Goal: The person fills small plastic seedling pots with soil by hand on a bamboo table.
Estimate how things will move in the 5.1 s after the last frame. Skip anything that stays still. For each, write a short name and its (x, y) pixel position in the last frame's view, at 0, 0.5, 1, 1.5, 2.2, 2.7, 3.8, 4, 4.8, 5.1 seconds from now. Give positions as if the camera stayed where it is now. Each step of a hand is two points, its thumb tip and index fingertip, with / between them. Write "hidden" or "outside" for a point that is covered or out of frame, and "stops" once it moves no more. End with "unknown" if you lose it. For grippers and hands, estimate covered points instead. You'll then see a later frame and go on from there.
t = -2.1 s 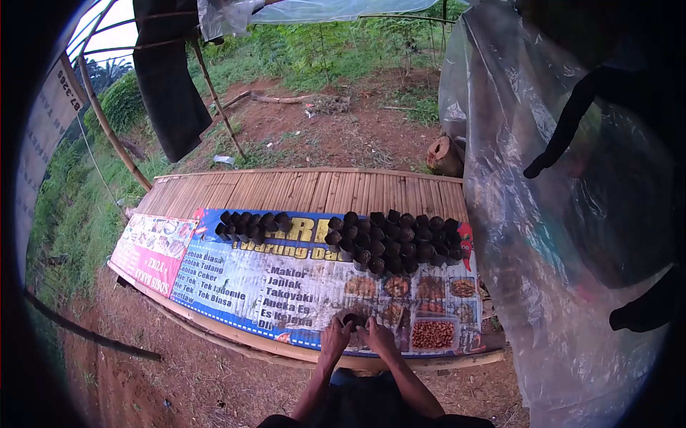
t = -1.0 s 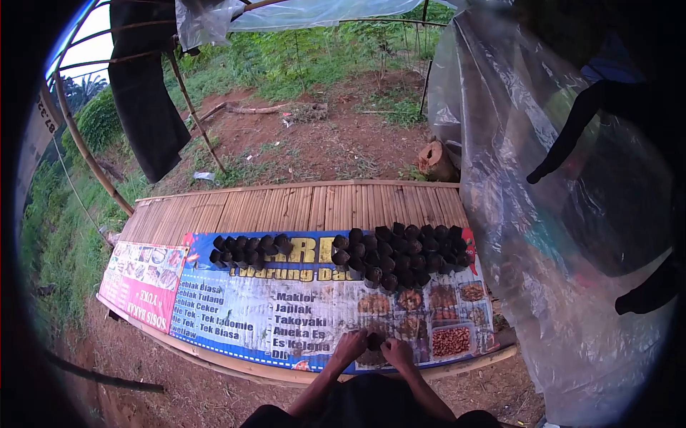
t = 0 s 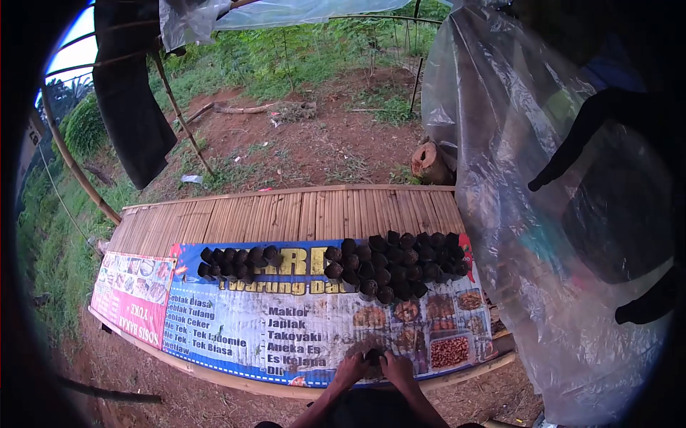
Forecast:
right hand: (379, 357)/(387, 355) (381, 359)/(388, 362) (380, 361)/(387, 363) (378, 362)/(386, 365) (380, 358)/(388, 359) (381, 357)/(386, 358) (381, 358)/(385, 360) (378, 356)/(386, 361) (375, 363)/(380, 365) (374, 364)/(380, 367)

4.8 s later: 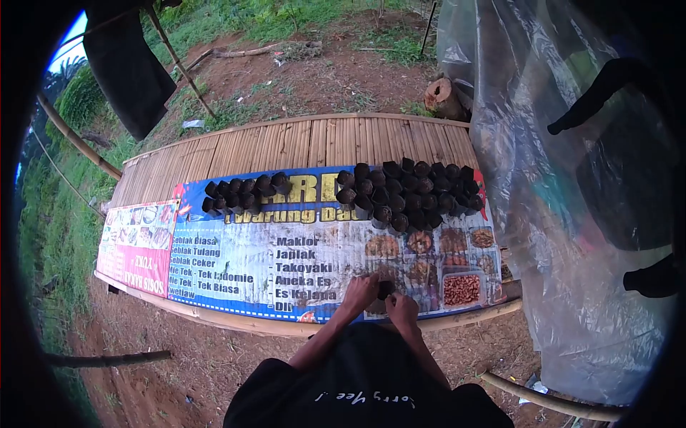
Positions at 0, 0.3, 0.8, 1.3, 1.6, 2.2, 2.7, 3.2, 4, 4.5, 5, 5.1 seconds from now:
right hand: (388, 296)/(393, 299) (386, 297)/(392, 301) (391, 293)/(396, 295) (392, 295)/(396, 301) (390, 291)/(397, 290) (391, 292)/(395, 296) (391, 289)/(398, 293) (388, 290)/(394, 296) (393, 283)/(396, 287) (395, 283)/(397, 287) (392, 297)/(402, 278) (388, 297)/(398, 276)

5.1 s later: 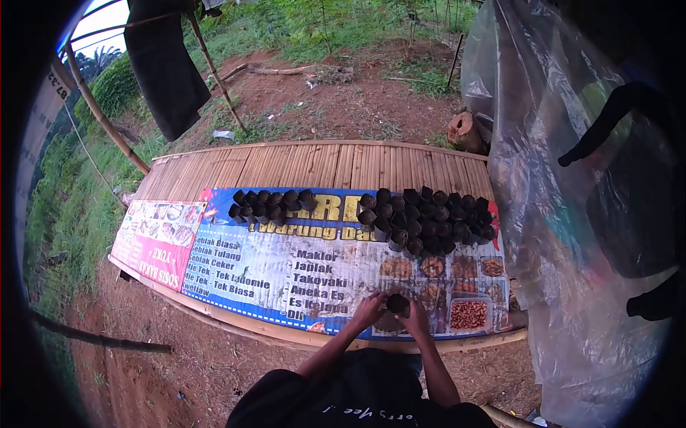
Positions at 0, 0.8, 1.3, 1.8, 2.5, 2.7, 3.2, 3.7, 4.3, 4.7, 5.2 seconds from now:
small black plastic seedling pot: (397, 304) (380, 295) (327, 271) (299, 234) (291, 215) stops
small black plastic seedling pot: (447, 245) (447, 245) (447, 245) (447, 245) (447, 245) (447, 245) (447, 245) (447, 245) (447, 245) (444, 246) (449, 262)
left hand: (385, 310)/(386, 296) (373, 304)/(367, 290) (320, 283)/(316, 269) (293, 244)/(290, 230) (290, 230)/(285, 224) (292, 238)/(288, 233) (345, 290)/(343, 280) (410, 307)/(410, 296) (448, 254)/(440, 252) (445, 242)/(438, 240) (444, 257)/(440, 256)
right hand: (397, 315)/(409, 297) (378, 306)/(382, 285) (332, 283)/(335, 266) (301, 243)/(304, 227) (294, 230)/(303, 215) (305, 241)/(311, 226) (380, 293)/(382, 290) (459, 303)/(459, 299) (455, 255)/(459, 253) (446, 244)/(451, 246) (452, 262)/(454, 263)

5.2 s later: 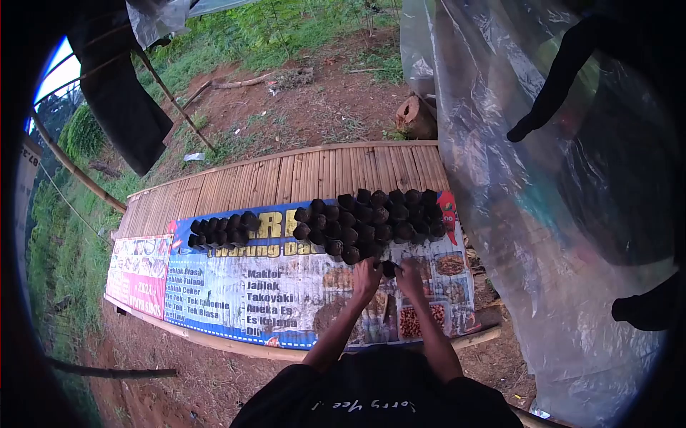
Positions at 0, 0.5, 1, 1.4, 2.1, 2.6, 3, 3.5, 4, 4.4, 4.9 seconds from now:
small black plastic seedling pot: (389, 269) (339, 313) (335, 313) (335, 313) (337, 311) (337, 310) (336, 310) (336, 311) (330, 314) stops
left hand: (380, 265)/(377, 265) (329, 311)/(327, 311) (322, 316)/(320, 314) (316, 319)/(315, 316) (332, 320)/(331, 300) (335, 319)/(335, 300) (334, 318)/(336, 302) (333, 318)/(334, 302) (327, 307)/(325, 301) (327, 308)/(325, 305) (329, 309)/(327, 307)
right hand: (395, 267)/(399, 268) (346, 310)/(352, 307) (380, 301)/(387, 284) (383, 299)/(386, 284) (335, 313)/(335, 307) (337, 314)/(339, 308) (337, 312)/(340, 308) (335, 314)/(338, 311) stops

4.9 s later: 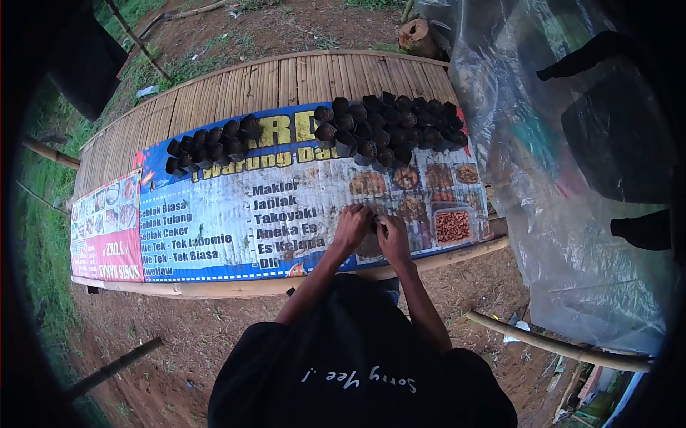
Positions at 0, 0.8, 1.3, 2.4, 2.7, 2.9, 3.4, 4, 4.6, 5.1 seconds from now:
left hand: (371, 218)/(368, 215) (362, 224)/(365, 216) (361, 236)/(366, 216) (365, 239)/(369, 221) (363, 239)/(367, 221) (364, 240)/(366, 221) stops
right hand: (383, 225)/(383, 220) (385, 225)/(386, 222) (379, 229)/(377, 225) (380, 234)/(382, 230) (381, 238)/(382, 233) (380, 238)/(381, 233) (381, 236)/(382, 232) (384, 233)/(385, 228) (379, 237)/(379, 233) (379, 236)/(379, 231)

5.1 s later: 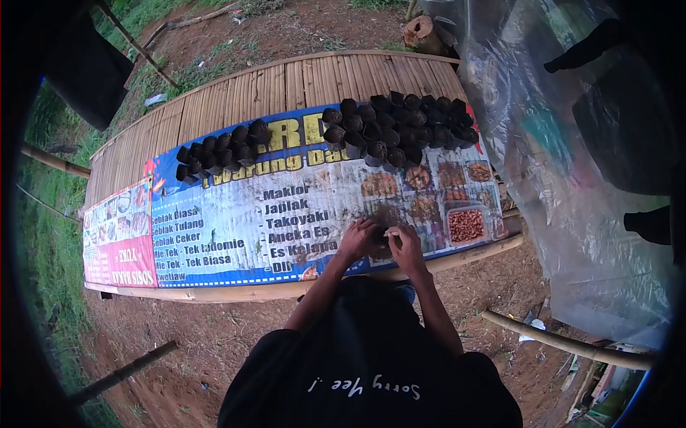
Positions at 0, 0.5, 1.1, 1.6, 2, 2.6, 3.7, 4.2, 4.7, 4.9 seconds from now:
right hand: (392, 238)/(392, 233) (397, 236)/(397, 232) (396, 239)/(395, 234) (395, 239)/(395, 234) (391, 239)/(391, 234) (390, 240)/(390, 234) (420, 193)/(426, 194) (390, 236)/(391, 234) (386, 236)/(388, 232) (390, 231)/(393, 227)

